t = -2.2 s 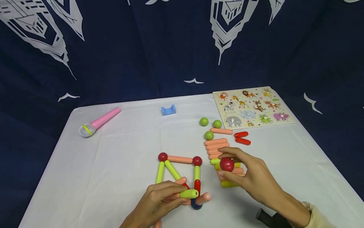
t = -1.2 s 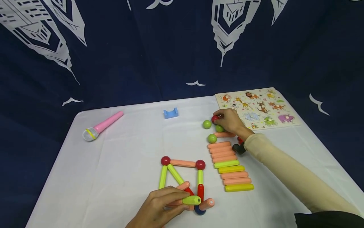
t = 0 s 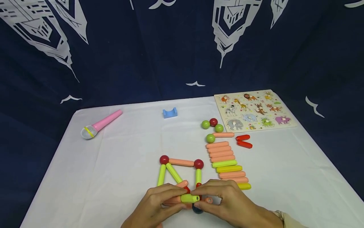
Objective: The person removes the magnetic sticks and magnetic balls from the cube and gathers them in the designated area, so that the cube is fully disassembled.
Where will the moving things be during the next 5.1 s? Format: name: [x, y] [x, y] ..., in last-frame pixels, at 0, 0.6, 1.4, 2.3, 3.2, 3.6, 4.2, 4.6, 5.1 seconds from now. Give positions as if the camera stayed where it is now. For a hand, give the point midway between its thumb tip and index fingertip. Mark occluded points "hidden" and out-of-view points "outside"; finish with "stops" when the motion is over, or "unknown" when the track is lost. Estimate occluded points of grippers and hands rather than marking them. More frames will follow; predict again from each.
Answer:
short lime magnetic stick: [190, 198] [202, 184] [245, 146] stops
long peach magnetic stick: [206, 201] [206, 201] [206, 201] [202, 203] [201, 202] [209, 196] [239, 193] [235, 194] [239, 194]
left hand: [190, 200] [184, 200] stops
right hand: [197, 200] [212, 184] [256, 148] [205, 203] [201, 208] [211, 201] [248, 194] [242, 198] [200, 208]

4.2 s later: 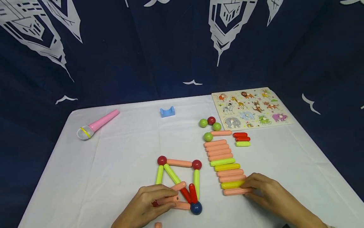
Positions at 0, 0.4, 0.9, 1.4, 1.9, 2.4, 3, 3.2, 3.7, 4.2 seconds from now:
long peach magnetic stick: [168, 199] [168, 200] [168, 201] [172, 200] [174, 198] [174, 198] [174, 199] [179, 196] [229, 192] [230, 200]
short red magnetic stick: [193, 193] [193, 193] [193, 193] [193, 178] [192, 174] stops
blue magnetic ball: [196, 208] [196, 208] [196, 208] [200, 190] hidden hidden [199, 186] stops
short red magnetic stick: [186, 195] [186, 195] [186, 195] [188, 183] [187, 181] stops
long lime magnetic stick: [197, 182] [197, 182] [197, 182] [192, 169] [187, 166] stops
long peach magnetic stick: [180, 206] [180, 206] [180, 206] [186, 194] [181, 193] stops
long peach magnetic stick: [179, 163] [179, 163] [179, 163] [171, 158] stops
red magnetic ball: [162, 160] [162, 160] [162, 160] [154, 163] stops
red magnetic ball: [197, 165] [197, 165] [197, 165] [187, 153] [184, 151] stops
red magnetic ball: [155, 203] [155, 203] [154, 203] [160, 203] [161, 201] stops
left hand: [182, 201] [182, 201] [181, 201] [183, 201] [183, 199] [169, 202] stops
right hand: [247, 192] [241, 197] [199, 207] [203, 191] [192, 193] [183, 198] [180, 199] [187, 195] [231, 191] [232, 203]

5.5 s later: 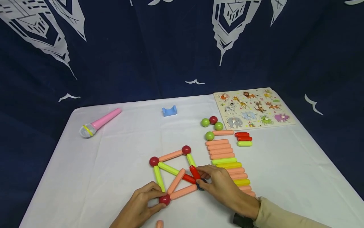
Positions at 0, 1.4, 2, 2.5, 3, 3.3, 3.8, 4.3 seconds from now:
short red magnetic stick: [195, 173] [243, 148] stops
long peach magnetic stick: [176, 181] [176, 181] [176, 181] [175, 183] [206, 169] [242, 161] [250, 154] [249, 152]
right hand: [200, 176] [252, 150] [190, 173] [185, 176] [218, 166] [253, 160] [262, 155] [242, 160]

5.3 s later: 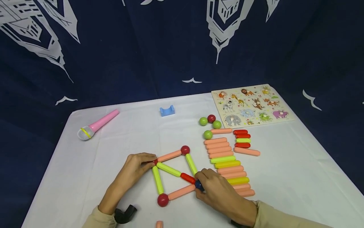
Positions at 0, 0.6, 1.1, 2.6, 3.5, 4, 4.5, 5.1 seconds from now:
blue magnetic ball: [199, 184] [202, 188] [213, 178] [209, 127] stops
short red magnetic stick: [188, 178] [193, 179] [186, 186] [186, 186] [227, 159] [243, 155] stops
right hand: [200, 184] [202, 186] [211, 177] [193, 178] [231, 163] [246, 156] [193, 159] [192, 153]

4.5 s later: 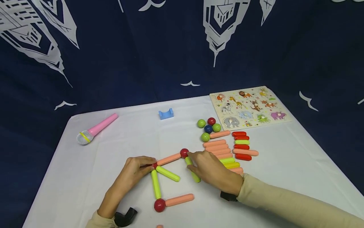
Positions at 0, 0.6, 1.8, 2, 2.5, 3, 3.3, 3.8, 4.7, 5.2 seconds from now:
long lime magnetic stick: [193, 170] hidden [189, 158] [189, 162] [219, 178] [233, 203] [231, 204] [239, 204] stops
long peach magnetic stick: [180, 200] [180, 200] [180, 200] [180, 200] [180, 200] [180, 200] [180, 200] [171, 203] [187, 204] [254, 163]
right hand: [193, 161] [191, 155] [194, 159] [194, 161] [217, 183] [235, 205] [229, 206] [174, 205] [189, 205] [250, 165]

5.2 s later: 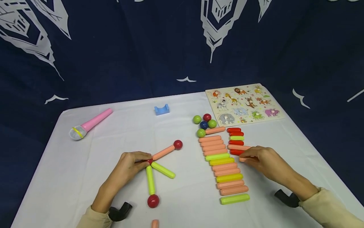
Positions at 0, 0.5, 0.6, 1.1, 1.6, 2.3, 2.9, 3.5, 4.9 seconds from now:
long lime magnetic stick: [163, 170] [163, 170] [163, 170] [158, 169] [161, 171] [244, 161] [250, 165] [253, 166] [253, 166]
long lime magnetic stick: [151, 180] [151, 180] [151, 180] [151, 180] [151, 180] [151, 180] [151, 180] [151, 180] [169, 178]
long peach magnetic stick: [163, 153] [163, 153] [163, 153] [163, 153] [163, 153] [163, 153] [163, 153] [163, 153] [153, 164]
red magnetic ball: [150, 161] [149, 161] [149, 161] [149, 162] [149, 162] [149, 162] [149, 162] [149, 162] [149, 182]
red magnetic ball: [178, 145] [178, 145] [178, 145] [178, 145] [178, 145] [178, 145] [178, 145] [178, 145] [155, 147]
red magnetic ball: [153, 201] [153, 201] [153, 201] [153, 201] [153, 201] [153, 201] [153, 201] [153, 201] [184, 173]
left hand: [155, 161] [155, 161] [155, 161] [154, 161] [154, 161] [154, 162] [154, 162] [154, 161] [158, 184]
right hand: [244, 161] [226, 159] [212, 161] [163, 170] [168, 169] [242, 164] [249, 165] [162, 202] [187, 175]

